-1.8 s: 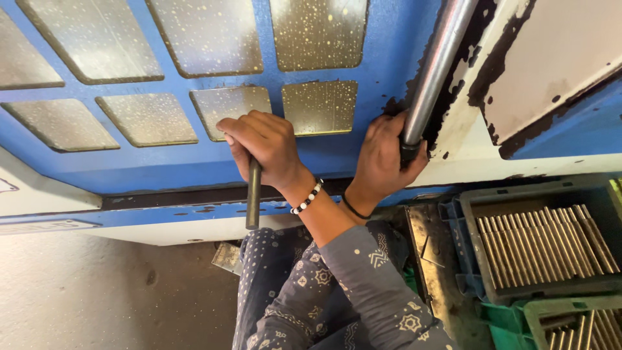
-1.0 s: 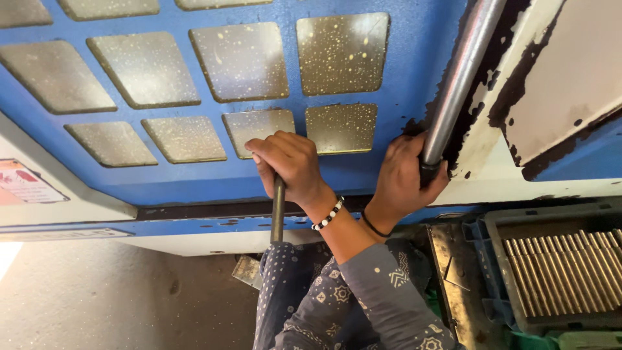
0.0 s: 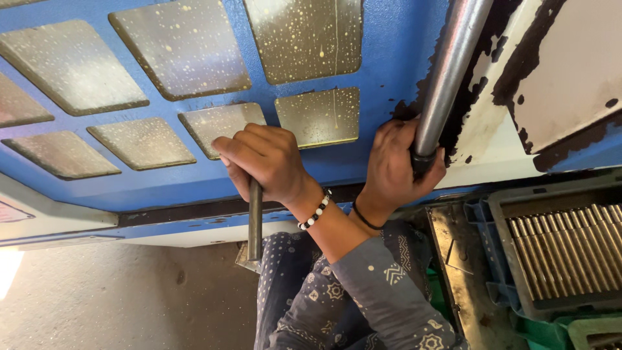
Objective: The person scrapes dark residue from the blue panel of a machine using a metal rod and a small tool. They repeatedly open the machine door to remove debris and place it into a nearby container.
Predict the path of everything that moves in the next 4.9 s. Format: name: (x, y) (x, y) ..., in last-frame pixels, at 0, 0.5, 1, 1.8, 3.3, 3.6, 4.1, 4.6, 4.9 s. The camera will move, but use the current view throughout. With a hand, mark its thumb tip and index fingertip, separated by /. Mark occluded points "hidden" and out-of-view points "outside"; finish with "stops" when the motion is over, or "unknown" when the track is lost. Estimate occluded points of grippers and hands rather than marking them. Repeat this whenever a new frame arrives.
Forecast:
short metal rod: (256, 218) (255, 217) (253, 218) (252, 217) (235, 203) (239, 209) (243, 212) stops
left hand: (442, 152)/(419, 124) (442, 152)/(416, 124) (441, 152)/(416, 124) (440, 152)/(416, 122) (450, 140)/(429, 110) (447, 140)/(424, 110) (442, 139)/(420, 111) stops
right hand: (224, 153)/(218, 146) (224, 152)/(217, 146) (224, 153)/(216, 147) (222, 153)/(216, 148) (228, 155)/(225, 145) (226, 154)/(221, 147) (227, 162)/(226, 156) (223, 163)/(227, 161) (219, 161)/(223, 157)

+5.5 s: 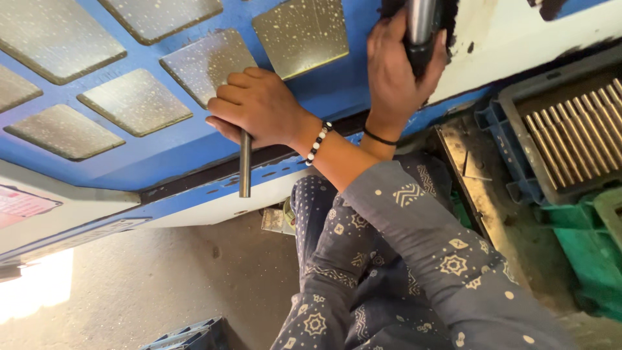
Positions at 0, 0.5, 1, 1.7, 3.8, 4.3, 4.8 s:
left hand: (444, 36)/(410, 8) (451, 40)/(425, 22) unknown
right hand: (212, 120)/(221, 112) (215, 122)/(227, 112) (214, 128)/(227, 116) (210, 141)/(232, 124) unknown

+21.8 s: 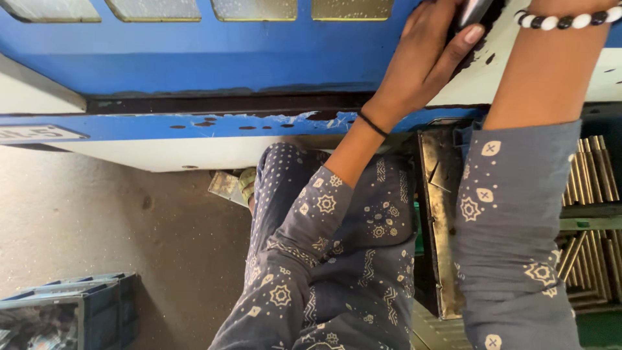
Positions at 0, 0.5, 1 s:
left hand: (475, 31)/outside (478, 48)/outside (489, 58)/(474, 7)

